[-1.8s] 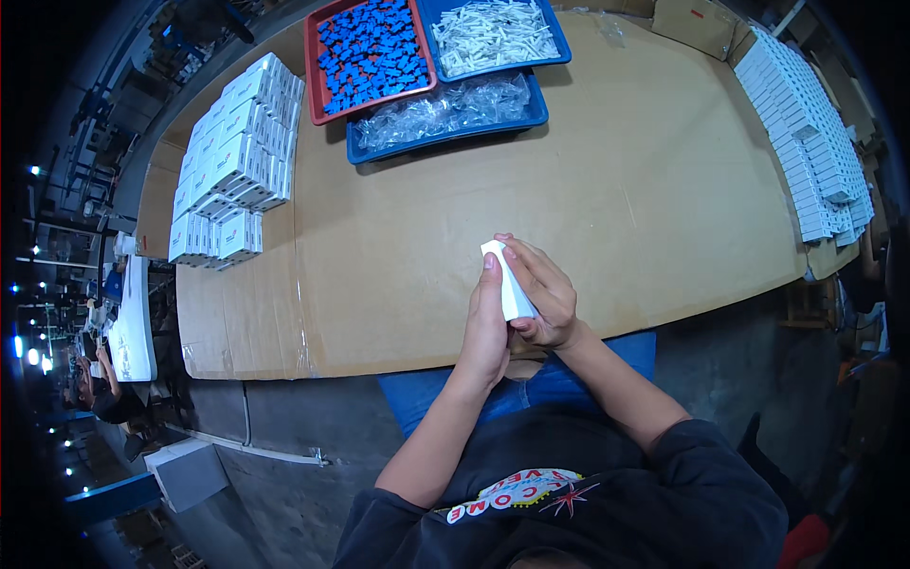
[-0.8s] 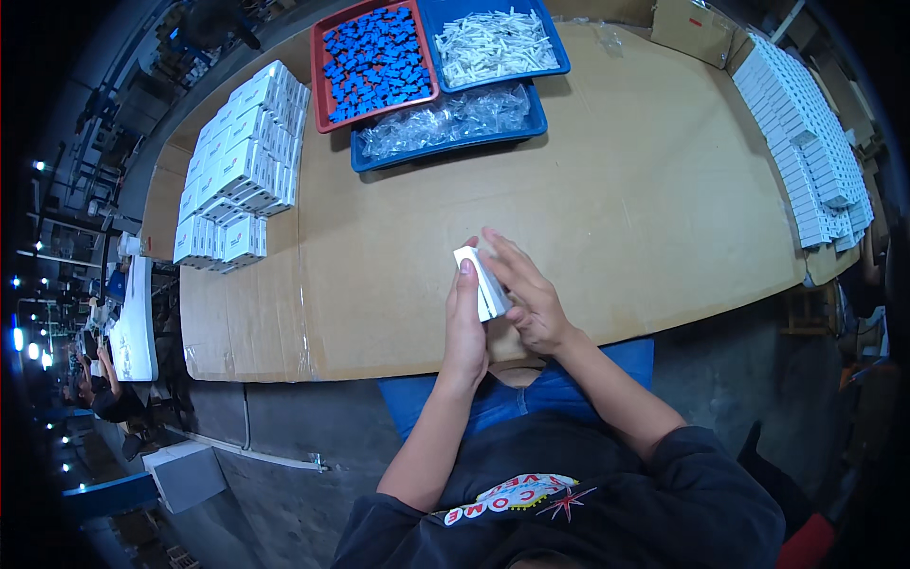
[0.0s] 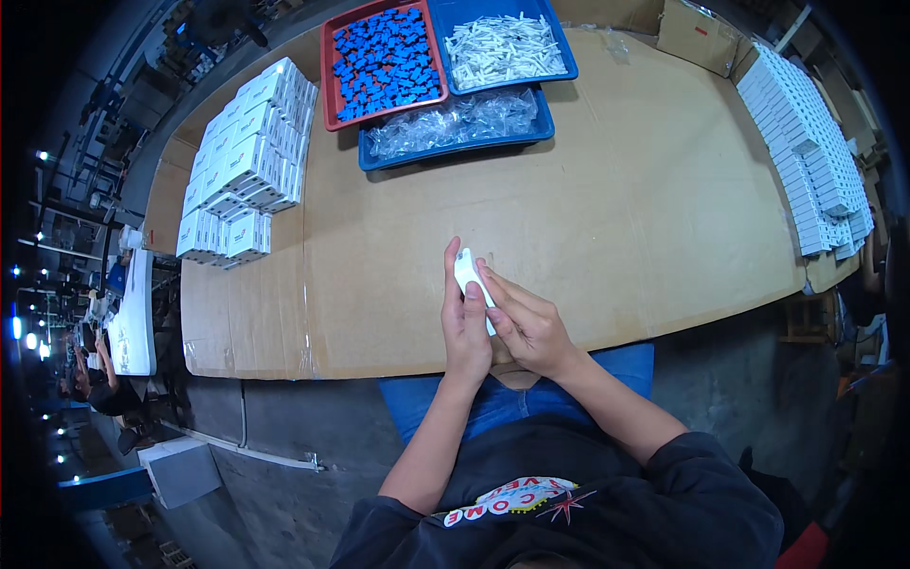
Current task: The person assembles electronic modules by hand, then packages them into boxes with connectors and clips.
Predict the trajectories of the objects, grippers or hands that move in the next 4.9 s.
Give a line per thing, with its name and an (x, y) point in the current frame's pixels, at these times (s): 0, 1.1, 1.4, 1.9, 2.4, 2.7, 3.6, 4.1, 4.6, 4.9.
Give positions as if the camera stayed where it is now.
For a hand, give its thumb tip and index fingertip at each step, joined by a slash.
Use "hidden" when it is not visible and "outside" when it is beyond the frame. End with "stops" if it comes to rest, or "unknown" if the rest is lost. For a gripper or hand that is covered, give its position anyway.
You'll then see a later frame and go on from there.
white electronic module base: (469, 290) (488, 295) (488, 300) (485, 306) (486, 311) (480, 302) (508, 304) (513, 268) (477, 274) (478, 277)
white square module cover: (478, 287) (498, 293) (499, 298) (496, 304) (497, 309) (493, 298) (523, 303) (526, 267) (495, 273) (493, 275)
left hand: (469, 280)/(456, 242) (523, 321)/(475, 244) (523, 333)/(477, 252) (488, 326)/(475, 264) (487, 329)/(476, 266) (485, 325)/(469, 257) (477, 266)/(525, 261) (516, 289)/(492, 243) (474, 267)/(488, 252) (480, 269)/(485, 252)
right hand: (488, 312)/(482, 271) (499, 303)/(493, 270) (495, 310)/(492, 272) (496, 316)/(489, 276) (502, 314)/(489, 280) (500, 307)/(489, 272) (507, 351)/(509, 267) (543, 291)/(520, 235) (511, 307)/(501, 265) (507, 306)/(502, 265)

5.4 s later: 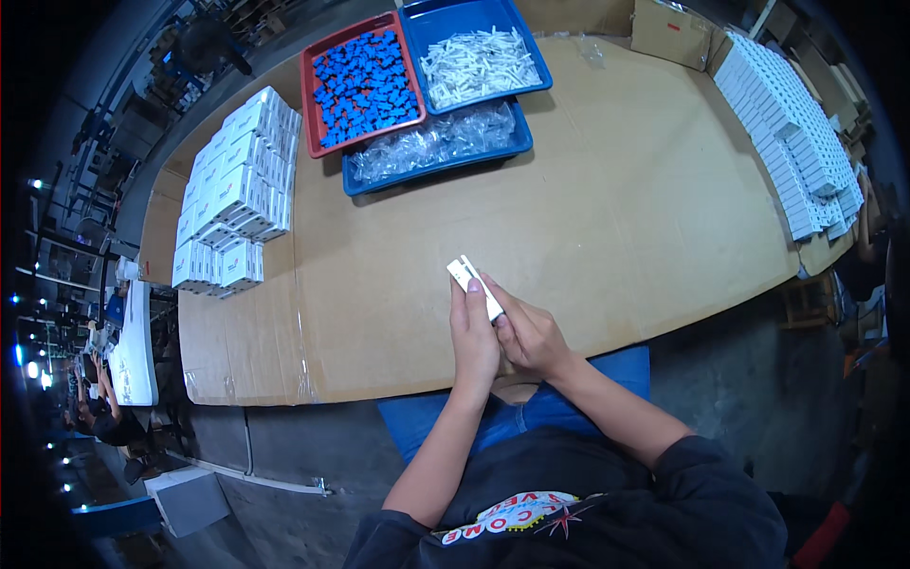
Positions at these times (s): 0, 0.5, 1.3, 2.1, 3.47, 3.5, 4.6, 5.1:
white electronic module base: (471, 290) (470, 293) (456, 294) (476, 303) (470, 318) (473, 319) (470, 335) (472, 307)
white square module cover: (482, 287) (483, 290) (472, 291) (488, 300) (489, 318) (491, 318) (482, 333) (485, 304)
left hand: (473, 283)/(472, 264) (469, 286)/(479, 270) (456, 287)/(457, 260) (459, 292)/(464, 252) (457, 338)/(453, 255) (464, 340)/(455, 256) (466, 355)/(466, 293) (494, 349)/(453, 267)
right hand: (500, 315)/(492, 277) (499, 322)/(494, 283) (499, 314)/(483, 280) (483, 322)/(494, 278) (515, 287)/(490, 285) (515, 288)/(488, 287) (485, 331)/(477, 296) (502, 305)/(481, 285)

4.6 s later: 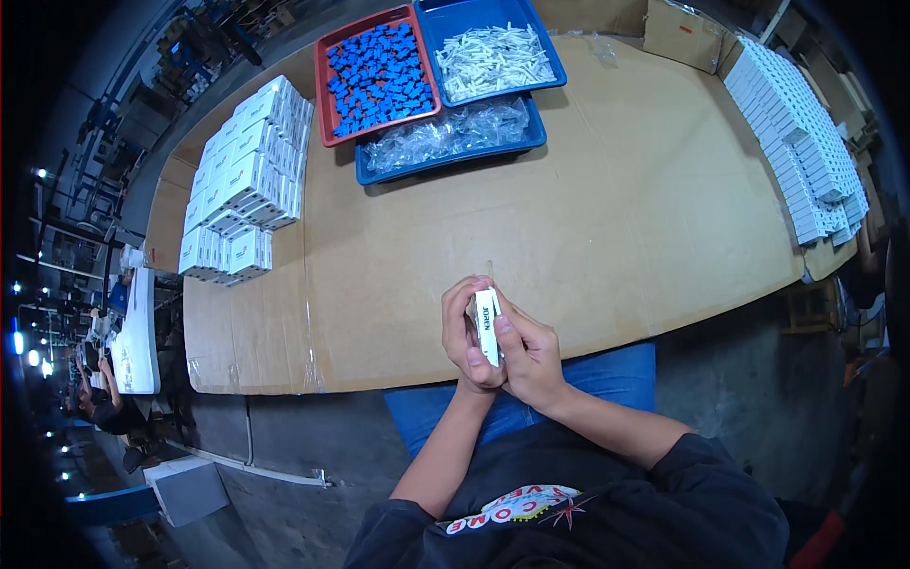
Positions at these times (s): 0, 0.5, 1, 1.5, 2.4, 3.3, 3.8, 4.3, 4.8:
white electronic module base: (482, 326) (484, 298) (500, 318) (509, 304) (477, 292) (474, 296) (481, 281) (476, 289) (471, 295)
white square module cover: (493, 324) (497, 295) (517, 317) (524, 301) (491, 290) (487, 294) (492, 282) (487, 286) (482, 293)
left hand: (478, 345)/(478, 283) (506, 340)/(466, 258) (472, 285)/(520, 282) (486, 286)/(521, 287) (477, 279)/(484, 270) (468, 285)/(494, 286) (497, 298)/(463, 244) (459, 287)/(467, 251) (455, 308)/(462, 255)
right hand: (497, 322)/(489, 287) (514, 296)/(493, 277) (499, 362)/(501, 278) (526, 342)/(517, 264) (508, 320)/(500, 284) (506, 321)/(499, 287) (512, 288)/(502, 270) (485, 322)/(492, 279) (487, 329)/(488, 284)

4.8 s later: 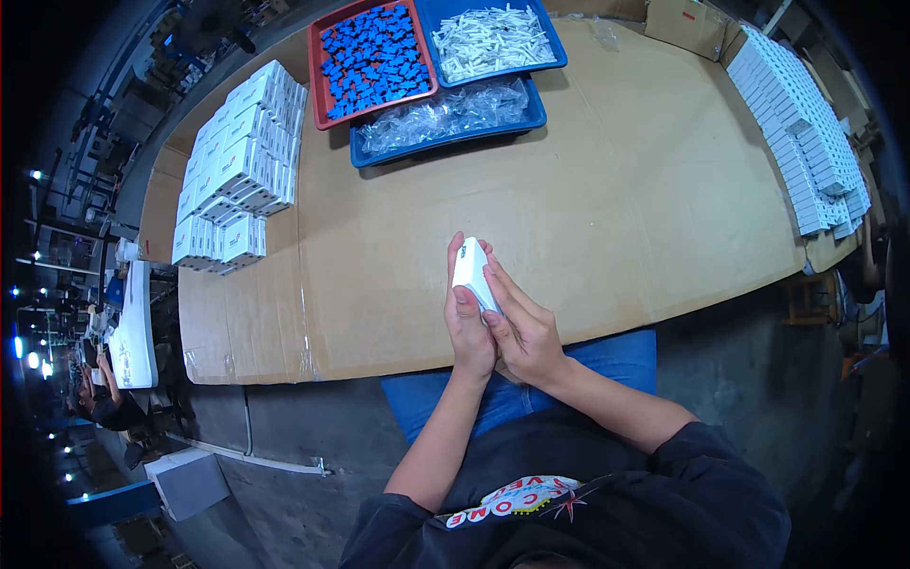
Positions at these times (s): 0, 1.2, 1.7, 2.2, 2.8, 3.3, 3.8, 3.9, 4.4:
white electronic module base: (469, 279) (475, 302) (471, 307) (481, 303) (489, 308) (464, 279) (465, 270) (466, 270) (461, 277)
white square module cover: (481, 276) (486, 299) (485, 303) (498, 296) (504, 305) (481, 274) (479, 267) (480, 268) (474, 273)
left hand: (452, 292)/(460, 238) (498, 337)/(459, 257) (472, 334)/(461, 263) (443, 276)/(480, 253) (459, 276)/(505, 270) (468, 273)/(456, 241) (473, 267)/(476, 250) (470, 267)/(481, 253) (460, 273)/(480, 266)
right hand: (485, 314)/(487, 267) (483, 304)/(479, 270) (490, 303)/(476, 271) (494, 340)/(491, 262) (497, 347)/(488, 271) (515, 298)/(493, 256) (500, 301)/(490, 264) stops

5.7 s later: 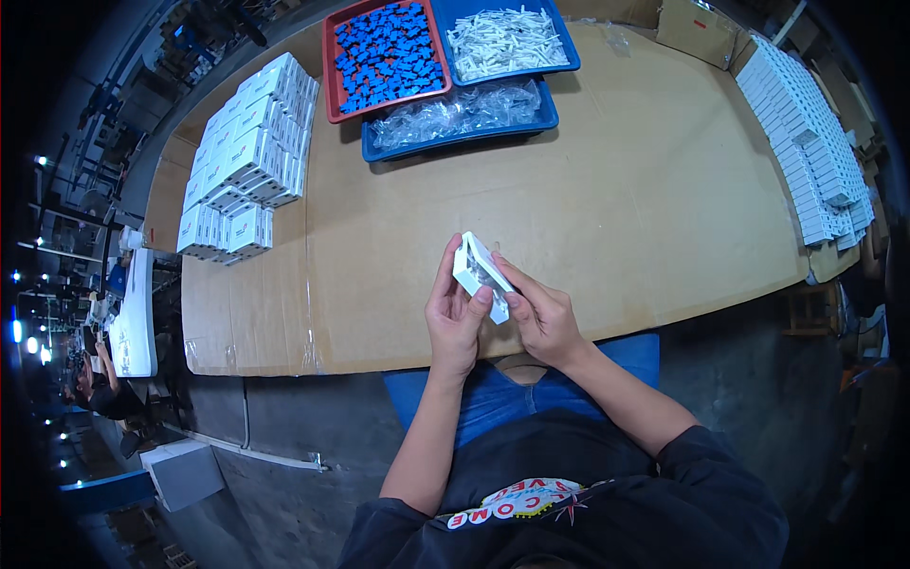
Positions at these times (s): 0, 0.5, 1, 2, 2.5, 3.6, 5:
white electronic module base: (475, 279) (489, 279) (494, 288) (453, 256) (454, 247) stops
white square module cover: (491, 266) (501, 272) (503, 284) (527, 240) (521, 227) stops
left hand: (492, 288)/(458, 241) (518, 310)/(460, 237) (521, 320)/(481, 248) (467, 301)/(463, 269) (476, 287)/(465, 268) (483, 245)/(491, 249) (497, 270)/(492, 269)
right hand: (506, 298)/(500, 263) (508, 273)/(493, 260) (509, 283)/(497, 258) (538, 270)/(532, 248) (527, 164)/(525, 159) (515, 248)/(511, 228) (508, 273)/(510, 271)

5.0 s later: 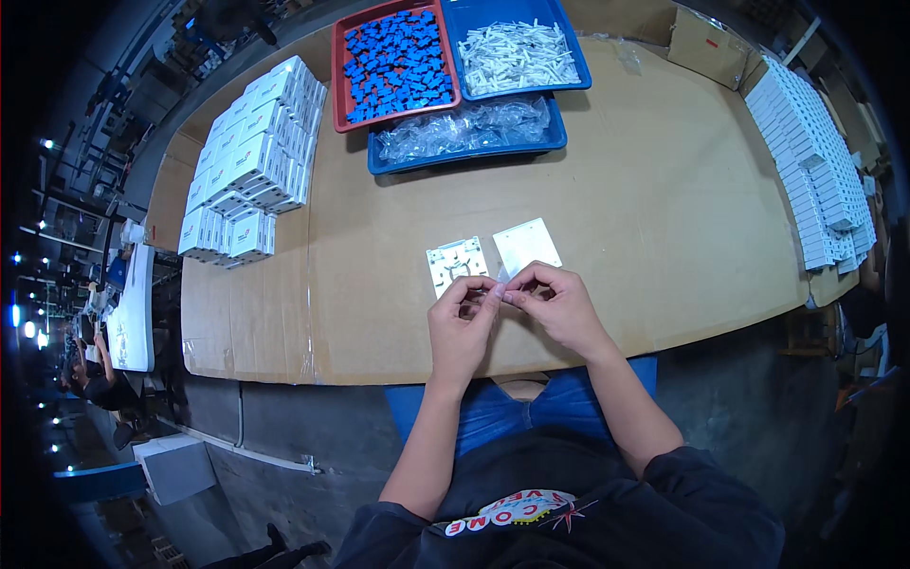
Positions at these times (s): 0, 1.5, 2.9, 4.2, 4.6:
small clear plastic bag: (500, 290) (503, 309) (497, 321) (489, 318) (488, 304)
small white clip: hidden hidden hidden (507, 36) (537, 204)
left hand: (499, 291)/(494, 289) (516, 328)/(502, 291) (487, 302)/(516, 308) (468, 297)/(511, 306) (458, 283)/(507, 285)
right hand: (510, 294)/(512, 291) (511, 299)/(508, 299) (523, 207)/(508, 213) (514, 34)/(508, 32) (538, 209)/(537, 201)

